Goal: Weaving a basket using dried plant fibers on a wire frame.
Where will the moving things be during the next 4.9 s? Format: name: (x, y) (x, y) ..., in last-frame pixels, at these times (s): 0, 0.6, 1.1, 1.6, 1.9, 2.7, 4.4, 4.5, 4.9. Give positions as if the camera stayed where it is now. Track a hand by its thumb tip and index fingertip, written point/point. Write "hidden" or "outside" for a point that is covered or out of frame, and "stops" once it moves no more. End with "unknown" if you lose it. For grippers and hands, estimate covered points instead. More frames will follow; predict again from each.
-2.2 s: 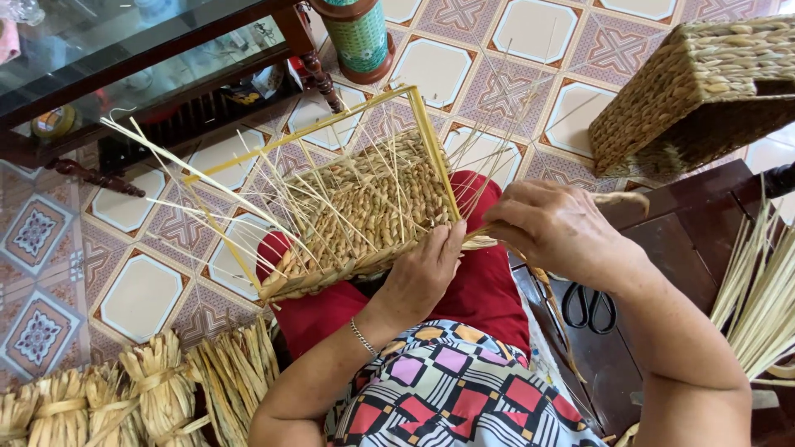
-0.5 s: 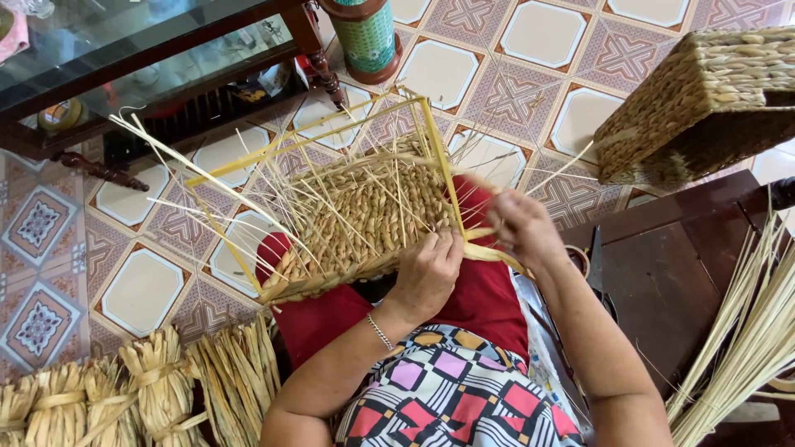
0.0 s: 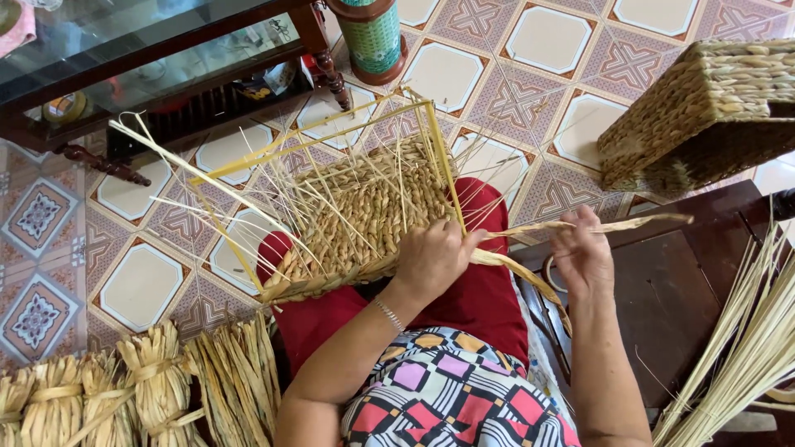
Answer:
partly woven basket on yellow wire frame: (344, 209) (266, 145) (240, 171) (367, 142) (389, 156) (389, 154) (363, 157) (364, 155) (373, 151)
long dried fiber strand: hidden hidden hidden hidden hidden hidden (353, 248) (384, 238) (375, 260)
left hand: (478, 234)/(456, 239) (235, 170)/(234, 196) (127, 243)/(130, 264) (265, 246)/(273, 251) (279, 239)/(265, 234) (298, 234)/(284, 228) (299, 280)/(287, 255) (304, 278)/(289, 251) (295, 261)/(292, 252)
right hand: (579, 221)/(577, 211) (440, 180)/(441, 184) (407, 134)/(399, 142) (534, 107)/(516, 120) (538, 124)/(536, 136) (406, 238)/(400, 228) (407, 146)/(404, 169) (433, 125)/(432, 162) (367, 190)/(356, 179)

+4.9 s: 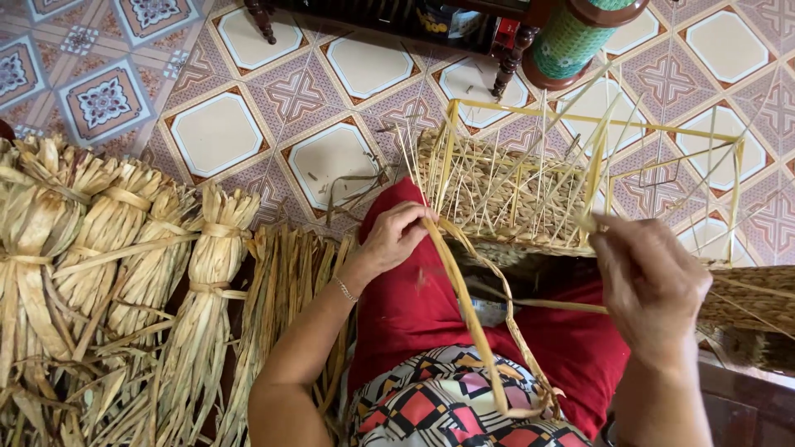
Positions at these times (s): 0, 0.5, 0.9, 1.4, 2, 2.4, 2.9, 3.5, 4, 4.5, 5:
long dried fiber strand: (565, 304) (539, 275) (548, 277) (520, 317) (517, 323) (516, 329) (510, 329) (505, 274) (569, 260) (582, 265) (538, 284)
left hand: (426, 227)/(431, 219) (421, 235)/(429, 230) (440, 219)/(442, 212) (443, 217)/(441, 207) (453, 222)/(451, 219) (457, 229)/(457, 219) (459, 213)/(445, 215) (461, 226)/(472, 219) (478, 250)/(470, 236) (470, 240)/(464, 241) (478, 222)/(473, 214)
right hand: (607, 237)/(607, 221) (446, 230)/(454, 229) (465, 227)/(471, 223) (464, 239)/(470, 228) (463, 249)/(455, 226) (477, 230)/(487, 212) (485, 263)/(488, 256) (505, 288)/(508, 263) (531, 246)/(533, 243) (494, 236)/(513, 238) (528, 276)/(532, 270)

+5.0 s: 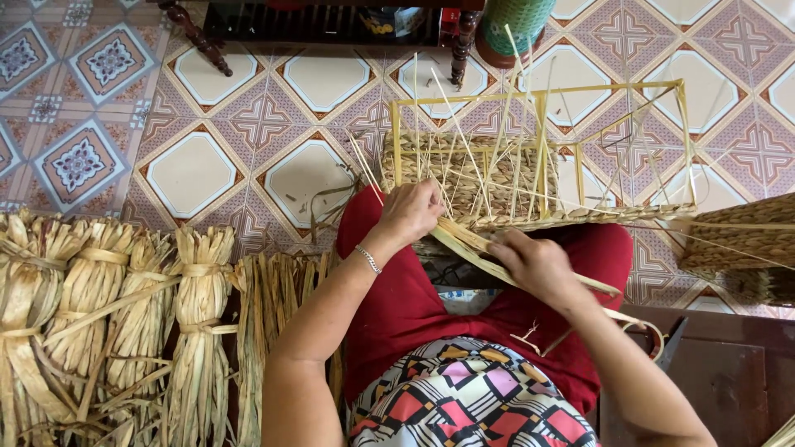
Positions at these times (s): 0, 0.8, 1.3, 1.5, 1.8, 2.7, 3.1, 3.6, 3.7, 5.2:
long dried fiber strand: (509, 255) (521, 256) (515, 246) (540, 250) (559, 252) (516, 270) (536, 290) (543, 296) (543, 297) (575, 244)
left hand: (441, 208)/(434, 201) (428, 231)/(444, 212) (445, 227)/(445, 213) (444, 230)/(440, 221) (443, 224)/(446, 221) (448, 207)/(438, 205) (445, 209)/(431, 161) (456, 211)/(430, 184) (455, 212)/(430, 190) (456, 247)/(472, 219)
right hand: (496, 249)/(500, 243) (507, 259)/(512, 256) (515, 214)/(537, 214) (486, 220)/(500, 218) (467, 214)/(489, 213) (499, 251)/(505, 259) (596, 297)/(617, 294) (585, 212)/(592, 181) (586, 212)/(590, 185) (509, 239)/(503, 215)

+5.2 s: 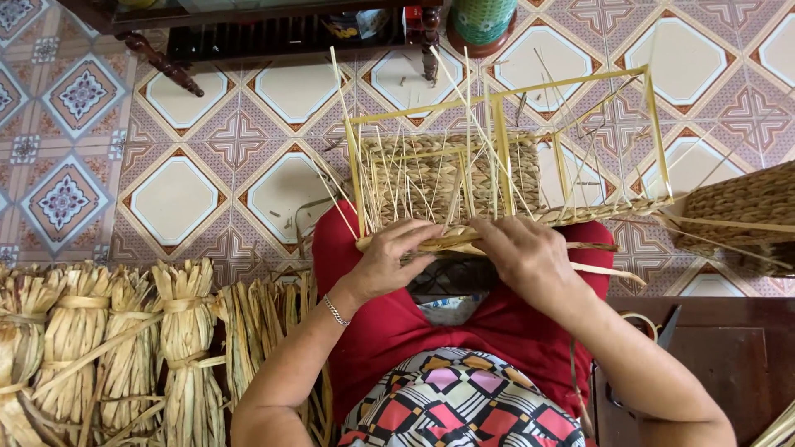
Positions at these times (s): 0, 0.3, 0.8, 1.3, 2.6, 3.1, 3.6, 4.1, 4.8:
long dried fiber strand: (547, 246) (555, 238) (552, 244) (507, 273) hidden hidden hidden hidden hidden
left hand: (431, 257)/(443, 228) (446, 262)/(447, 236) (441, 245)/(432, 243) (441, 220)/(432, 217) (459, 250)/(454, 230) (452, 235)/(446, 235) (458, 213)/(451, 204) (455, 222)/(464, 213) (478, 241)/(469, 225)
right hand: (479, 246)/(471, 223) (485, 249)/(468, 225) (462, 236)/(479, 217) (472, 254)/(489, 253) (512, 229)/(529, 231) (471, 228)/(491, 227) (481, 251)/(496, 231) (508, 254)/(507, 230) (513, 226)/(516, 221)

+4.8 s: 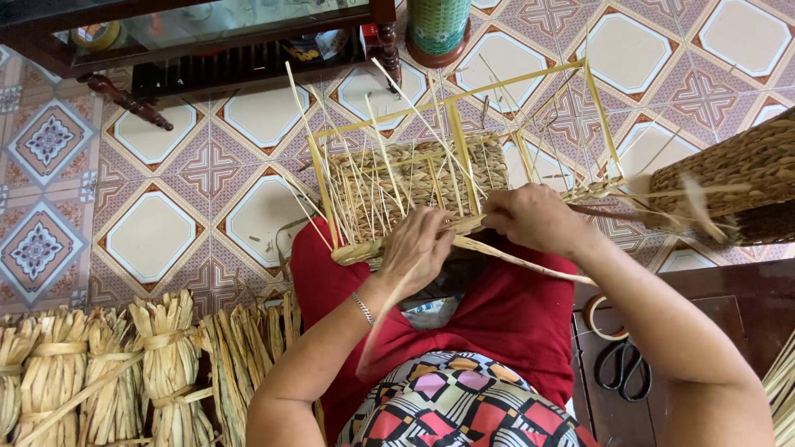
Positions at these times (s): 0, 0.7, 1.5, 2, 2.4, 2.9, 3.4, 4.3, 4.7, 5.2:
left hand: (454, 243)/(444, 228) (451, 215)/(440, 214) (448, 212)/(446, 207) (452, 214)/(457, 208) (470, 246)/(469, 222) (467, 232)/(471, 223) (463, 216)/(454, 216) (465, 227)/(476, 205) (463, 208)/(452, 192) (464, 220)/(462, 228)
right hand: (486, 224)/(489, 218) (465, 235)/(479, 232) (498, 211)/(502, 206) (490, 265)/(499, 254) (492, 221)/(497, 210) (490, 215)/(499, 205) (491, 221)/(505, 222) (511, 225)/(503, 213) (483, 204)/(480, 195) (472, 199)/(465, 185)

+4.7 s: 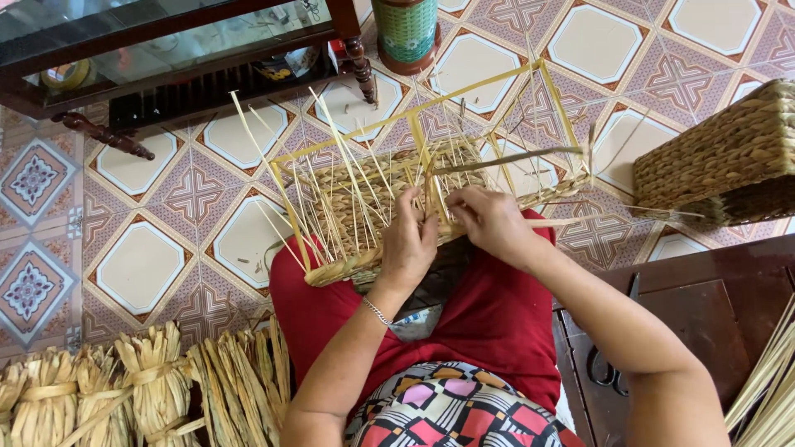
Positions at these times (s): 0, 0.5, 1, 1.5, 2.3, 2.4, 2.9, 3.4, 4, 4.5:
partly woven basket on yellow wire frame: (429, 174) (429, 176) (427, 172) (425, 174) (438, 190) stops
black scissors: (615, 350) (615, 350) (615, 350) (615, 350) (615, 350) (615, 350) (690, 341) outside (743, 368) (767, 392)
left hand: (438, 216)/(425, 200) (442, 226)/(442, 234) (445, 243)/(438, 215) (435, 236)/(440, 227) (473, 245)/(471, 211) (478, 239)/(476, 212) (481, 232)/(480, 226) (480, 230)/(479, 223) (478, 234)/(477, 227) (470, 234)/(477, 219)
right hand: (457, 209)/(453, 201) (449, 205)/(441, 191) (467, 222)/(470, 214) (487, 248)/(498, 241) (643, 278)/(632, 267) (635, 292)/(631, 284) (600, 354)/(623, 343) (645, 362)/(641, 339) (586, 353)/(593, 322) (616, 367)/(618, 352)

